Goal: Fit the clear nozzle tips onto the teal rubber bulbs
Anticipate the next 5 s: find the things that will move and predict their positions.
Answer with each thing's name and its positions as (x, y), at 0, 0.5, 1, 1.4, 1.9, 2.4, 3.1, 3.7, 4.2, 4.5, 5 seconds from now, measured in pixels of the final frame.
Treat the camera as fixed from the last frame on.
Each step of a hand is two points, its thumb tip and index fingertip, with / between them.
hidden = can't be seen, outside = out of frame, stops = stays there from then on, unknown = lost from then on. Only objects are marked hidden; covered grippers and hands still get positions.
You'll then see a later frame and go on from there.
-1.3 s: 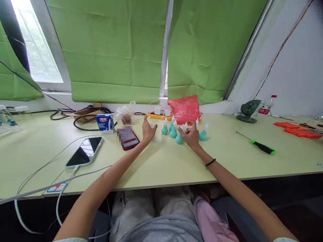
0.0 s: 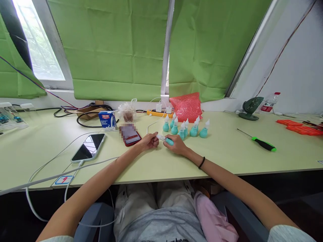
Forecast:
teal rubber bulb: (169, 142) (170, 141) (170, 140) (168, 140) (168, 140) (167, 141) (167, 143) (167, 140) (168, 140) (172, 136) (170, 138)
clear nozzle tip: (160, 136) (160, 136) (153, 137) hidden hidden hidden hidden hidden hidden hidden hidden
left hand: (159, 131)/(155, 140) (158, 130)/(155, 138) (158, 139)/(156, 138) (156, 136)/(160, 131) (162, 138)/(163, 139) (159, 138)/(160, 139) (158, 139)/(159, 142) (159, 138)/(161, 135) (162, 137)/(163, 140) (156, 131)/(158, 130) (155, 136)/(160, 130)
right hand: (164, 142)/(163, 141) (166, 142)/(165, 140) (166, 141)/(166, 135) (164, 141)/(162, 137) (163, 141)/(162, 137) (163, 143)/(162, 138) (164, 144)/(162, 139) (164, 142)/(163, 139) (164, 141)/(163, 137) (167, 136)/(167, 134) (165, 140)/(165, 134)

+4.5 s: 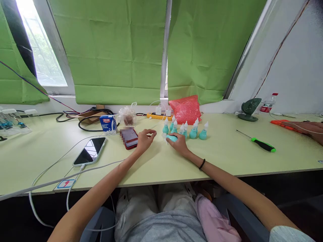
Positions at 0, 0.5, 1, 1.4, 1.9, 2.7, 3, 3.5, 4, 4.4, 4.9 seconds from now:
teal rubber bulb: (172, 138) (170, 140) (167, 146) (170, 148) (175, 146) (171, 146) (172, 143) (173, 143) (174, 140) stops
teal rubber bulb: (181, 137) (181, 137) (181, 137) (181, 137) hidden hidden hidden hidden (181, 139) (180, 125) (170, 149)
clear nozzle tip: (182, 128) (182, 128) (182, 128) (182, 128) (182, 128) (182, 128) (182, 128) (182, 128) (183, 128) (193, 123) (165, 147)
clear nozzle base: (165, 136) (162, 138) (160, 140) (159, 141) (157, 142) (161, 141) hidden hidden hidden hidden hidden
left hand: (156, 134)/(158, 133) (155, 139)/(160, 133) (160, 149)/(160, 150) (162, 152)/(162, 154) (157, 145)/(157, 139) (157, 144)/(161, 142) (160, 146)/(165, 144) (161, 147)/(162, 142) (167, 152)/(169, 147) (163, 145)/(163, 145) (164, 142)/(157, 148)
right hand: (167, 138)/(167, 136) (165, 142)/(165, 136) (162, 152)/(164, 148) (168, 155)/(171, 152) (167, 148)/(169, 146) (165, 139)/(169, 140) (168, 138)/(171, 138) (169, 138)/(171, 135) (180, 128)/(184, 128) (186, 123)/(187, 125) (160, 152)/(166, 153)

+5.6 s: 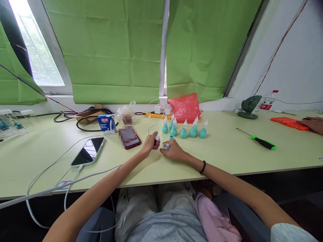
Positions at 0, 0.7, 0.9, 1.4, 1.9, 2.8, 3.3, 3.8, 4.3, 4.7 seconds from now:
teal rubber bulb: (168, 147) (167, 154) (168, 148) (168, 145) (168, 144) (167, 146) (168, 142) (168, 145) stops
clear nozzle base: (166, 147) (160, 156) (162, 148) hidden hidden hidden hidden hidden (164, 144) (163, 146)
left hand: (158, 132)/(159, 145) (158, 139)/(159, 141) (161, 142)/(159, 146) (166, 143)/(166, 144) (166, 142)/(164, 143) (164, 144)/(162, 149) (162, 136)/(163, 138) (166, 143)/(167, 144) (155, 132)/(157, 132) (159, 136)/(159, 138)
right hand: (162, 149)/(166, 153) (163, 159)/(165, 155) (161, 152)/(167, 150) (165, 145)/(169, 146) (166, 145)/(170, 143) (167, 147)/(168, 145) (164, 142)/(169, 142) (164, 145)/(168, 144) (164, 146)/(169, 145) (163, 148)/(168, 148)

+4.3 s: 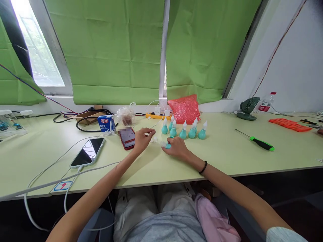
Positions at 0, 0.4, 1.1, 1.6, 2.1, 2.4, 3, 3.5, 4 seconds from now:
teal rubber bulb: (168, 146) (167, 148) (169, 150) (181, 139) (178, 142) stops
teal rubber bulb: (183, 134) (183, 134) (183, 134) (183, 134) (183, 134) (183, 134) (185, 133) (183, 134) (174, 116)
clear nozzle base: (164, 145) (162, 147) (153, 139) (156, 141) hidden hidden hidden hidden hidden
left hand: (155, 133)/(157, 133) (159, 137)/(159, 139) (157, 131)/(156, 146) (156, 144)/(156, 139) (160, 147)/(161, 144) (157, 145)/(160, 146) (155, 140)/(157, 139) (152, 139)/(155, 139) (151, 150)/(151, 150)
right hand: (163, 147)/(168, 145) (163, 149)/(167, 149) (161, 153)/(168, 151) (176, 131)/(179, 135) (177, 133)/(177, 131) (183, 130)/(187, 126) (181, 132)/(184, 133) (180, 136)/(184, 132) (176, 120)/(178, 116)

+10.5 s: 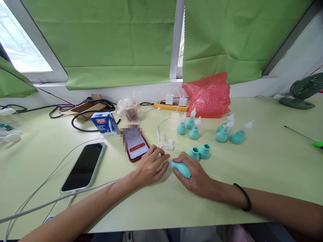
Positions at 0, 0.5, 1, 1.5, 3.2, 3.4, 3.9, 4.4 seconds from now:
teal rubber bulb: (182, 169) (184, 175) (182, 170) (180, 182) (188, 142) stops
teal bulb with clear nozzle: (194, 132) (194, 132) (194, 132) (194, 132) (194, 132) (194, 132) (201, 122) (189, 184)
clear nozzle base: (170, 163) (167, 168) (168, 164) hidden (170, 154) stops
left hand: (167, 163)/(171, 156) (160, 150)/(163, 150) (165, 161)/(169, 157) (172, 172)/(165, 184) (170, 170)/(174, 164) (170, 170)/(167, 170) (171, 170)/(171, 168) (174, 179)/(169, 181)
right hand: (176, 169)/(173, 164) (177, 175)/(175, 171) (179, 173)/(174, 164) (172, 189)/(173, 183) (186, 140)/(186, 134) (195, 122)/(201, 110) (201, 117)/(203, 119) (175, 181)/(180, 181)

